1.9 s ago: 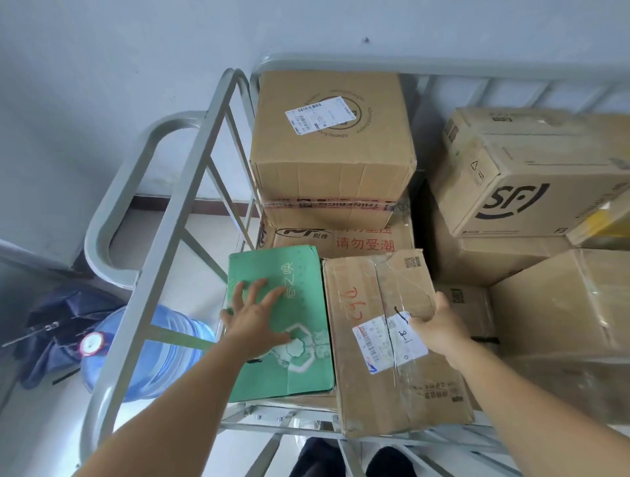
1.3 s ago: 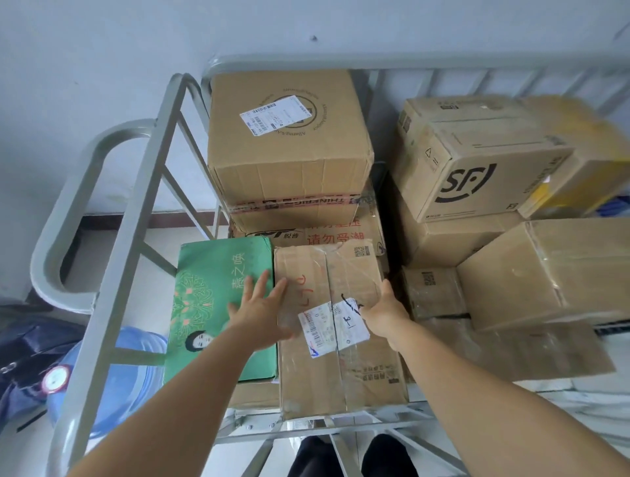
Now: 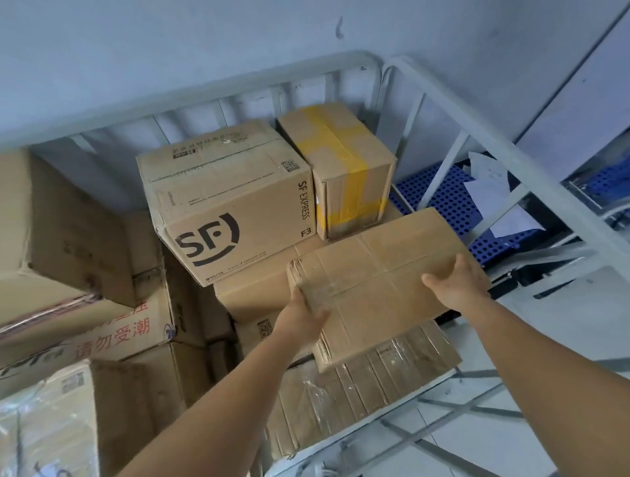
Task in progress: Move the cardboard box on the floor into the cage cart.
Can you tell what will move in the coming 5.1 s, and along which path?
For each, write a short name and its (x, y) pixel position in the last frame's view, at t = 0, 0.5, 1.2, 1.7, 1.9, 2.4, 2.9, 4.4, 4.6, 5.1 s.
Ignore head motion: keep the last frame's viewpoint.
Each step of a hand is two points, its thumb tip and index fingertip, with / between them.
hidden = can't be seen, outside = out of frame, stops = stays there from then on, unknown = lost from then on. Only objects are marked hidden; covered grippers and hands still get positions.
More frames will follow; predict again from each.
long plain cardboard box with clear tape: (384, 283) (381, 290) (387, 353) (397, 363) (408, 353) (419, 320) (416, 317) (430, 322) (428, 319) (424, 316)
left hand: (327, 305)/(295, 283) (317, 316)/(288, 286) (278, 296)/(272, 305) (292, 293)/(289, 315) (323, 276)/(308, 290) (372, 254)/(355, 237) (365, 257)/(348, 237) (403, 314)/(359, 276) (402, 310)/(361, 268) (378, 299)/(351, 258)
right hand: (422, 274)/(460, 256) (426, 280)/(469, 257) (449, 264)/(484, 282) (485, 280)/(491, 302) (505, 281)/(517, 303) (504, 309)/(544, 318) (489, 309)/(543, 300) (449, 291)/(480, 265) (446, 293)/(477, 263) (422, 275)/(452, 242)

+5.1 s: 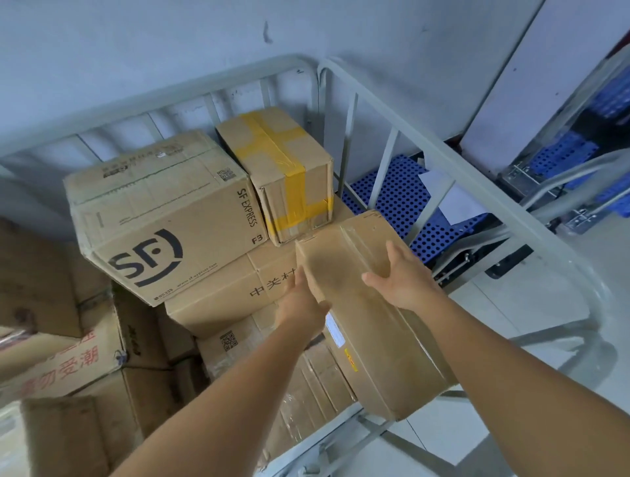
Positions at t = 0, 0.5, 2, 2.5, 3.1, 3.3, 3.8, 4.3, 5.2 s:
cardboard box with round logo and white label: (34, 290) (34, 290) outside outside hidden hidden outside (163, 435) (261, 374)
left hand: (323, 299)/(295, 262) (82, 310)/(38, 257) outside outside outside outside outside (84, 385)/(78, 344) (186, 374)/(187, 308)
right hand: (363, 271)/(391, 236) (138, 268)/(155, 212) outside outside outside outside/(41, 476) outside (225, 465)/(258, 459) (256, 435)/(282, 441)

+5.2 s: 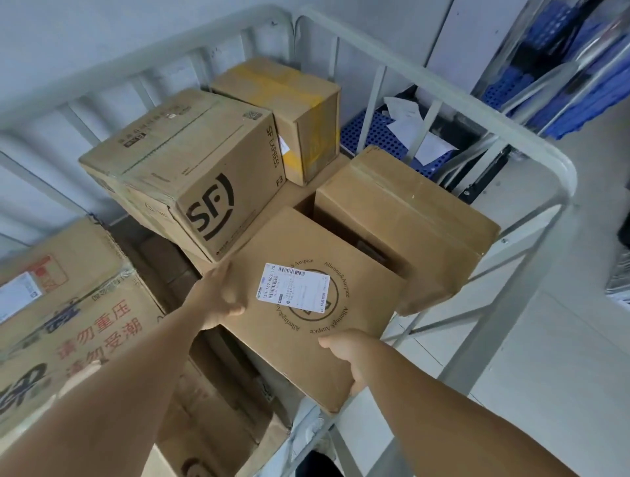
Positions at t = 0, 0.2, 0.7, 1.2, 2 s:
cardboard box with round logo and white label: (307, 300) (305, 302) (311, 290) (307, 274) (307, 274)
left hand: (244, 310)/(227, 256) (248, 306)/(210, 264) (270, 312)/(225, 291) (222, 242)/(165, 242) (155, 187)/(129, 177)
right hand: (323, 338)/(341, 344) (330, 311)/(372, 298) (340, 293)/(361, 240) (312, 221)/(337, 184) (292, 120)/(296, 94)

